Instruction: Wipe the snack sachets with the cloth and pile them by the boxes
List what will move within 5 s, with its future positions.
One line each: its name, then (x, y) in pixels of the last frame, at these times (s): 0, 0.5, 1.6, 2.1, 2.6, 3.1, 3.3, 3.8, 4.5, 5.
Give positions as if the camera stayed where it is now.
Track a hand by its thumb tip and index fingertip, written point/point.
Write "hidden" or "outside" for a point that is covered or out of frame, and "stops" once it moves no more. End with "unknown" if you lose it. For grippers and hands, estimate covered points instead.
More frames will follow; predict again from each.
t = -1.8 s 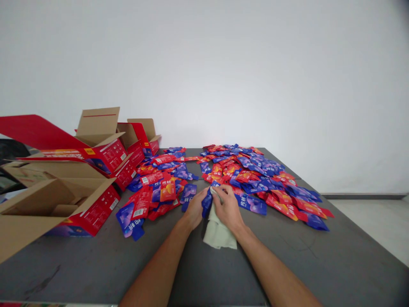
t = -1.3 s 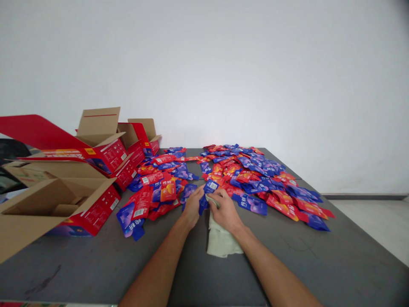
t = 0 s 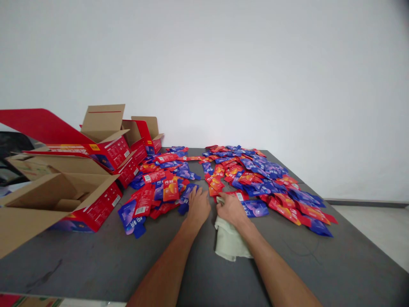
pale green cloth: (231, 241) (232, 242) (228, 236) (223, 226) (221, 238) (222, 236) (222, 242) (217, 227) (218, 238) (221, 236)
red snack sachet: (215, 190) (212, 196) (217, 204) (214, 196) (213, 189) (216, 189) (217, 189) (212, 193) (214, 192) (219, 197)
left hand: (206, 199)/(208, 193) (211, 207)/(216, 195) (208, 209)/(211, 207) (211, 196)/(212, 190) (211, 209)/(216, 181) unknown
right hand: (222, 203)/(219, 196) (221, 206)/(216, 195) (228, 202)/(228, 196) (227, 193)/(227, 184) (214, 201)/(209, 194) (217, 199)/(212, 193) (212, 204)/(205, 199) (222, 195)/(220, 186) (215, 200)/(210, 192) (219, 198)/(214, 191)

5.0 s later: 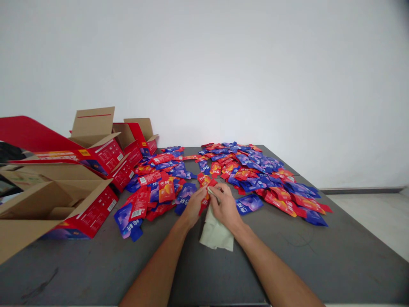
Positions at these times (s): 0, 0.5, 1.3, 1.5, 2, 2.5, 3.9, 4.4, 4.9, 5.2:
pale green cloth: (216, 233) (219, 236) (219, 236) (219, 237) (219, 237) (217, 234) (216, 223) (216, 233) (214, 227) (212, 226)
red snack sachet: (207, 195) (193, 184) (177, 204) (180, 214) (180, 214) (180, 214) (180, 214) hidden hidden hidden
red snack sachet: (204, 180) (204, 180) (204, 180) (204, 180) (214, 185) (207, 186) (209, 194) (206, 187) (204, 186) (208, 188)
left hand: (208, 191)/(211, 185) (199, 192)/(200, 181) (204, 193)/(198, 194) (208, 196)/(206, 187) (207, 198)/(208, 191) (207, 198)/(206, 187) (211, 202)/(213, 186) (206, 196)/(205, 181) (201, 187)/(197, 179) (207, 189)/(207, 184)
right hand: (213, 195)/(207, 189) (215, 200)/(209, 195) (216, 200)/(213, 194) (217, 200)/(212, 195) (216, 201)/(212, 195) (212, 198)/(207, 191) (219, 189)/(215, 182) (211, 195)/(206, 189) (215, 191)/(213, 184) (215, 191)/(212, 183)

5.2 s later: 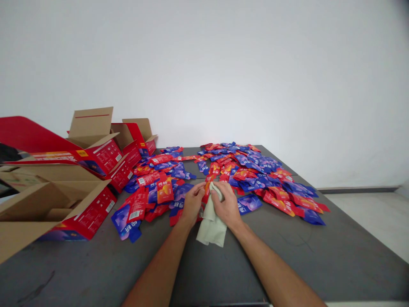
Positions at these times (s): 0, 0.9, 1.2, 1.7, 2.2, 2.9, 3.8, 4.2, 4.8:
pale green cloth: (212, 226) (216, 228) (216, 236) (218, 223) (219, 229) (222, 230) (220, 241) (216, 235) (216, 230)
red snack sachet: (207, 188) (207, 187) (212, 184) (210, 196) (202, 194) (194, 191) hidden hidden hidden
red snack sachet: hidden hidden hidden hidden (225, 179) (222, 183) (208, 188) (205, 183) (208, 186)
left hand: (206, 190)/(206, 184) (209, 196)/(205, 179) (209, 201)/(212, 182) (209, 203)/(214, 188) (199, 196)/(203, 180) (204, 199)/(205, 194) (206, 194)/(203, 184) (206, 200)/(207, 185) (211, 199)/(208, 180)
right hand: (214, 191)/(212, 184) (215, 193)/(210, 187) (209, 199)/(202, 195) (221, 188)/(217, 181) (219, 195)/(217, 186) (221, 199)/(221, 191) (213, 204)/(206, 198) (212, 199)/(209, 190) (213, 194)/(209, 189)

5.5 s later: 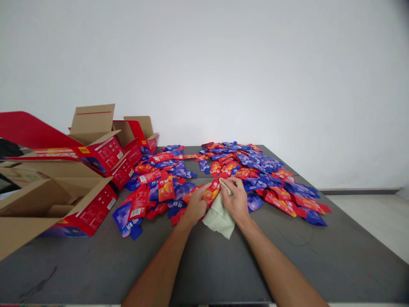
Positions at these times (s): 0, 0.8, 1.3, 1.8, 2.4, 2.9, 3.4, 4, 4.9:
pale green cloth: (219, 219) (214, 229) (216, 231) (222, 233) (230, 220) (227, 219) (227, 219) (227, 219) (229, 232)
red snack sachet: (212, 192) (207, 186) (210, 187) (211, 189) (196, 186) hidden hidden hidden hidden
left hand: (210, 202)/(212, 184) (208, 194)/(207, 180) (208, 188)/(209, 181) (210, 190)/(210, 181) (196, 191)/(194, 178) (169, 198)/(168, 188) (151, 198)/(150, 187) (144, 197)/(143, 186) (203, 205)/(204, 194)
right hand: (224, 186)/(220, 180) (213, 194)/(209, 188) (214, 194)/(208, 190) (218, 194)/(210, 192) (204, 209)/(202, 193) (177, 223)/(184, 192) (154, 220)/(162, 190) (153, 210)/(153, 186) (219, 209)/(221, 192)

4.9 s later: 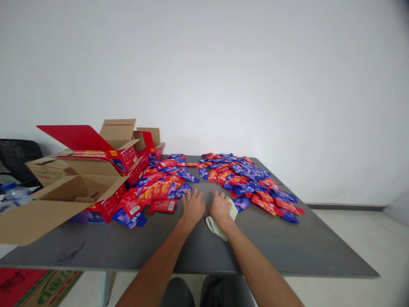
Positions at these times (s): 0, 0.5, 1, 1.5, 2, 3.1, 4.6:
pale green cloth: (220, 222) (248, 224) (253, 215) (247, 213) (234, 218) (218, 204) (214, 213)
blue snack sachet: hidden hidden hidden hidden (218, 192) (205, 186) (207, 180)
left hand: (201, 201)/(202, 194) (233, 206)/(230, 189) (244, 204)/(240, 181) (237, 203)/(233, 183) (220, 201)/(218, 186) (206, 192)/(205, 189) (205, 193)/(205, 180)
right hand: (214, 206)/(216, 193) (243, 196)/(242, 190) (245, 188)/(251, 182) (235, 189)/(242, 184) (221, 196)/(229, 186) (216, 185)/(212, 177) (207, 192)/(201, 186)

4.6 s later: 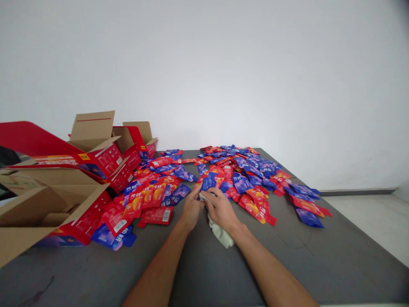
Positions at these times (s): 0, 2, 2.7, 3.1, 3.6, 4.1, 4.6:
pale green cloth: (220, 233) (225, 235) (227, 232) (227, 233) (224, 228) (226, 222) (221, 234)
blue snack sachet: (208, 183) hidden (178, 189) (180, 195) stops
red snack sachet: hidden hidden (201, 186) (201, 188) (201, 191) (211, 196) (211, 188)
right hand: (209, 199)/(201, 192) (212, 200)/(206, 198) (217, 199)/(213, 195) (216, 200)/(212, 195) (215, 196)/(210, 191) (223, 189)/(219, 182) (210, 199)/(203, 196)

